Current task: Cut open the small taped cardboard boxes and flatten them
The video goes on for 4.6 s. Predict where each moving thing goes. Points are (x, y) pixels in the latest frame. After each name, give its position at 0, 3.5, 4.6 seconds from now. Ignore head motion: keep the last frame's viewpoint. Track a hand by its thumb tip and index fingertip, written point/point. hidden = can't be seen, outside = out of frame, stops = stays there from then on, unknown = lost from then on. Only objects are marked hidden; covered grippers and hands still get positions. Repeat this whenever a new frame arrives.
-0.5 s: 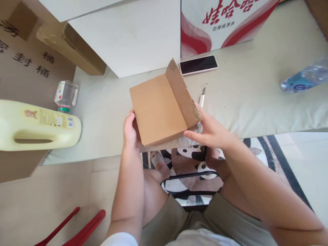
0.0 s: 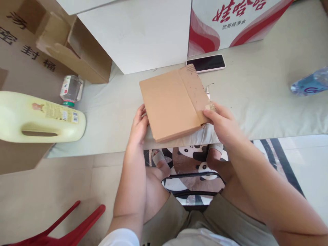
small taped cardboard box: (173, 104) (157, 101) (173, 118)
left hand: (152, 113)/(147, 104) (124, 105)/(136, 103) (152, 117)/(150, 112)
right hand: (202, 109)/(199, 106) (211, 107)/(201, 109) (212, 98)/(215, 91)

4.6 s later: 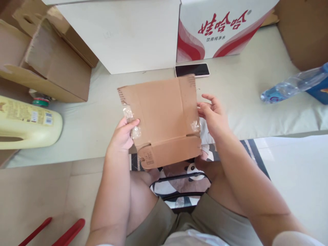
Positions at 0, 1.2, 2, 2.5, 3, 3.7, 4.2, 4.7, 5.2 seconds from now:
small taped cardboard box: (161, 122) (272, 61) hidden hidden hidden hidden hidden hidden hidden
small taped cardboard box: (49, 65) (49, 65) (49, 65) (49, 65) (49, 65) (153, 109) (159, 113) (159, 110) (147, 93)
left hand: (140, 120)/(138, 115) (99, 109)/(113, 107) (100, 110)/(110, 108) (93, 112)/(102, 113) (70, 123)/(71, 123) (44, 128)/(62, 121) (108, 108)/(100, 102) (105, 109)/(110, 103) (96, 109)/(100, 104)
right hand: (198, 103)/(201, 97) (290, 88)/(299, 91) (250, 50)/(253, 44) (159, 98)/(155, 93) (42, 100)/(29, 94) (147, 111)/(152, 104) (177, 113)/(173, 100) (184, 112)/(185, 91) (176, 118)/(173, 96)

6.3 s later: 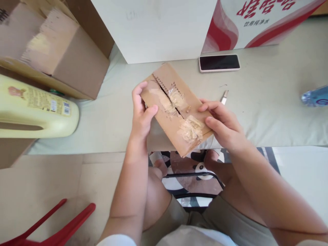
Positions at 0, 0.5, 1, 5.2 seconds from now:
small taped cardboard box: (177, 109) (177, 107) (178, 106) (180, 97)
white utility knife: (224, 99) (221, 106) (289, 99) hidden
right hand: (203, 118)/(198, 113) (216, 118)/(217, 110) (319, 126)/(308, 98) (212, 119)/(209, 103)

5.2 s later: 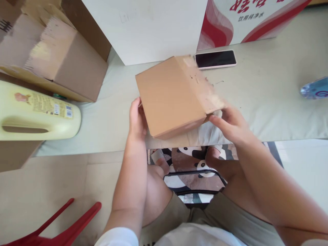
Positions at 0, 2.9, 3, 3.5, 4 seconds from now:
small taped cardboard box: (175, 96) hidden outside hidden hidden

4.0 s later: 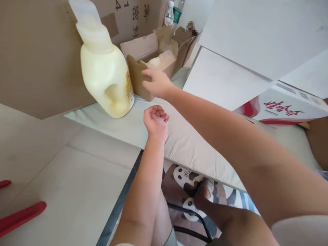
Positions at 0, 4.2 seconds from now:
small taped cardboard box: (150, 67) (200, 109)
left hand: (150, 107)/(157, 110) (209, 117)/(208, 127)
right hand: (149, 82)/(144, 77) (252, 168)/(244, 147)

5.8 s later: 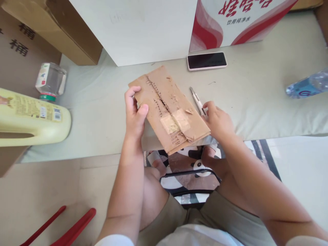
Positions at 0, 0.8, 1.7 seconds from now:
small taped cardboard box: (169, 109) (173, 104) (173, 102)
white utility knife: (198, 103) hidden (205, 140)
left hand: (148, 106)/(140, 90) (155, 100)/(144, 88) (154, 100)/(143, 88)

